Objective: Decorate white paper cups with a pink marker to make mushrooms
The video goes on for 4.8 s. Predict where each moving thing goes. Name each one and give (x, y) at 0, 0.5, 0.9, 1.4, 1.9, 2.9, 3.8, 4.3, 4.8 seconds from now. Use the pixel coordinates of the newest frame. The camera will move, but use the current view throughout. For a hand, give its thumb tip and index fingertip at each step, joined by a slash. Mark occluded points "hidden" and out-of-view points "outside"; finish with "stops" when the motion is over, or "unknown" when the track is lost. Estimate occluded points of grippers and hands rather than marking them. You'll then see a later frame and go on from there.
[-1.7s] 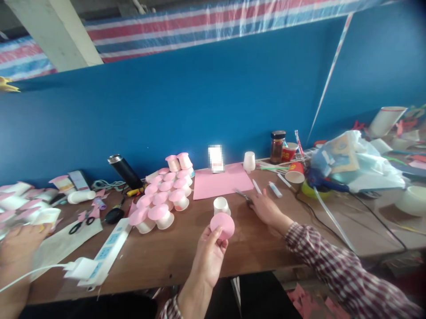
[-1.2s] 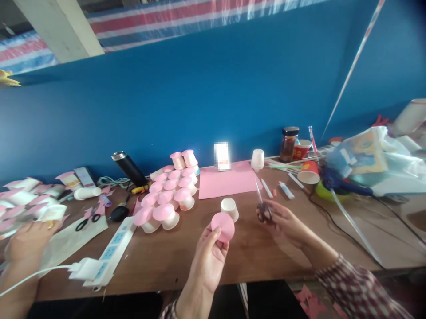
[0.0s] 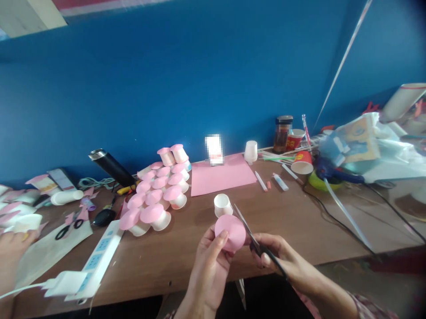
pink paper circle: (230, 233) (230, 233) (229, 232) (219, 203) (209, 173) (212, 172) (213, 172) (211, 170) (212, 168)
black-handled scissors: (254, 241) (253, 240) (251, 239) (241, 212) (226, 179) (225, 175) stops
left hand: (227, 229)/(228, 225) (227, 228)/(230, 225) (226, 226)/(229, 222) (216, 200)/(217, 202) (207, 169)/(208, 172) (209, 166)/(212, 168) (212, 168)/(213, 170) (209, 168)/(206, 170) (209, 168)/(207, 171)
right hand: (260, 258)/(246, 251) (258, 258)/(247, 254) (255, 256)/(243, 249) (240, 220)/(231, 218) (224, 182)/(221, 188) (225, 179)/(219, 180) stops

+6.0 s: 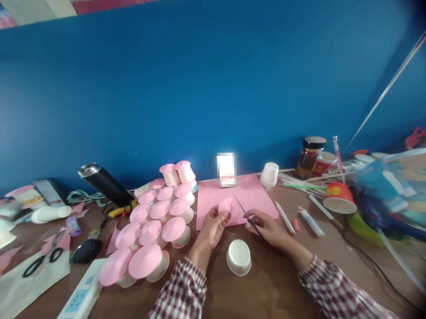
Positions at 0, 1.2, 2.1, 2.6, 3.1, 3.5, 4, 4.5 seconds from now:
pink paper circle: (225, 207) (226, 212) (230, 219) (230, 219) (230, 220) (230, 221) (230, 221) (227, 213)
black-handled scissors: (250, 219) (250, 221) (250, 225) (249, 225) (249, 225) (248, 225) (249, 223) (256, 208)
left hand: (228, 211)/(224, 207) (225, 211)/(224, 210) (229, 213)/(231, 218) (229, 213)/(228, 220) (230, 214)/(228, 220) (230, 214)/(229, 220) (229, 214)/(229, 220) (224, 210)/(223, 210)
right hand: (245, 224)/(245, 219) (246, 228)/(245, 220) (248, 233)/(242, 228) (247, 233)/(243, 229) (247, 232)/(242, 228) (247, 233)/(242, 229) (248, 232)/(243, 227) (259, 217)/(264, 218)

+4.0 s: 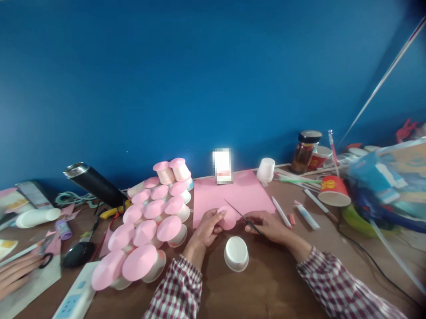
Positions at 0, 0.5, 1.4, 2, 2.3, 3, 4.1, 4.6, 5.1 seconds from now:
pink paper circle: (227, 218) (223, 211) (221, 227) (240, 247) (239, 248) (240, 253) (239, 250) stops
black-handled scissors: (246, 220) (252, 204) (256, 209) (260, 216) stops
left hand: (226, 211)/(226, 217) (220, 207)/(219, 207) (216, 226)/(210, 225) (235, 239)/(230, 233) (236, 244)/(227, 241) (239, 248)/(229, 248) (234, 246)/(229, 245) (238, 254)/(230, 242) (238, 254)/(230, 243)
right hand: (245, 229)/(240, 223) (256, 213)/(260, 214) (257, 211)/(254, 210) (246, 235)/(236, 225) (242, 243)/(235, 220) (240, 242)/(236, 222) (242, 261)/(233, 229) (242, 264)/(233, 229) (244, 267)/(232, 230)

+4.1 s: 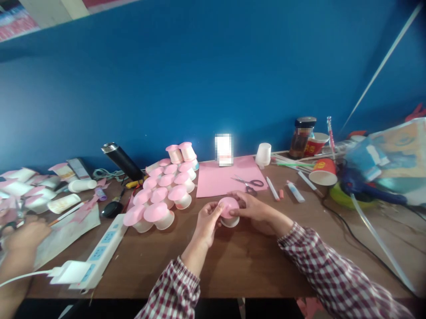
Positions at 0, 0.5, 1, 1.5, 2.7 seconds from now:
left hand: (224, 202)/(222, 206) (227, 208)/(223, 204) (227, 208)/(223, 205) (228, 210)/(223, 205) (233, 223)/(220, 204)
right hand: (229, 213)/(226, 195) (229, 214)/(226, 195) (230, 217)/(225, 195) (229, 217)/(225, 195) (232, 224)/(223, 206)

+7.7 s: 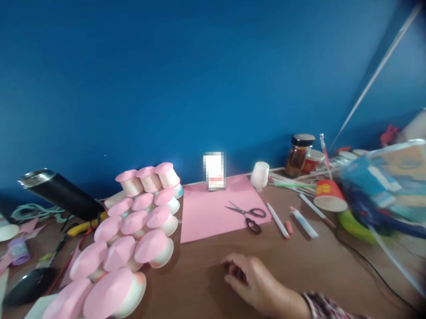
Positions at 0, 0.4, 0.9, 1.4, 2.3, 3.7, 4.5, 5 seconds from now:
stack of white paper cups: (260, 175) (260, 175) (260, 175) (261, 175) (252, 198) (225, 249) (220, 252) (233, 245)
glue stick: (304, 223) (304, 223) (304, 223) (304, 223) (304, 223) (304, 223) (301, 221) (292, 205)
right hand: (230, 281)/(222, 270) (226, 277)/(221, 266) (248, 227)/(244, 215) (259, 179)/(270, 167) (253, 202)/(251, 201) (243, 259)/(236, 250) (302, 226)/(303, 222) (292, 211)/(292, 214)

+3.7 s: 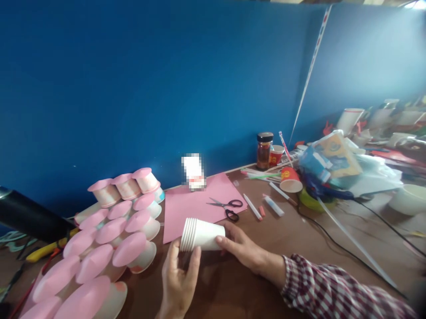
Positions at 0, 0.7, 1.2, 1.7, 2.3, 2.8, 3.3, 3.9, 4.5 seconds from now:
stack of white paper cups: (202, 236) (198, 239) (209, 229) stops
glue stick: (274, 206) (269, 203) (260, 190) (240, 177) (242, 178) (252, 251) (251, 257) (249, 264) (249, 270)
clear glue stick cap: (236, 183) (236, 183) (236, 183) (235, 201) (234, 225) (233, 255) (228, 265) (228, 269) (233, 275)
left hand: (197, 248)/(189, 239) (203, 250)/(199, 243) (213, 240)/(213, 229) (221, 281)/(222, 263) (227, 303)/(234, 290) (243, 273)/(235, 258) (231, 281)/(226, 269) (232, 282)/(223, 276) (234, 286)/(229, 278)
right hand: (217, 239)/(213, 235) (270, 207)/(271, 205) (260, 195)/(260, 198) (236, 181)/(240, 179) (236, 180)/(240, 183) (244, 267)/(237, 260) unknown

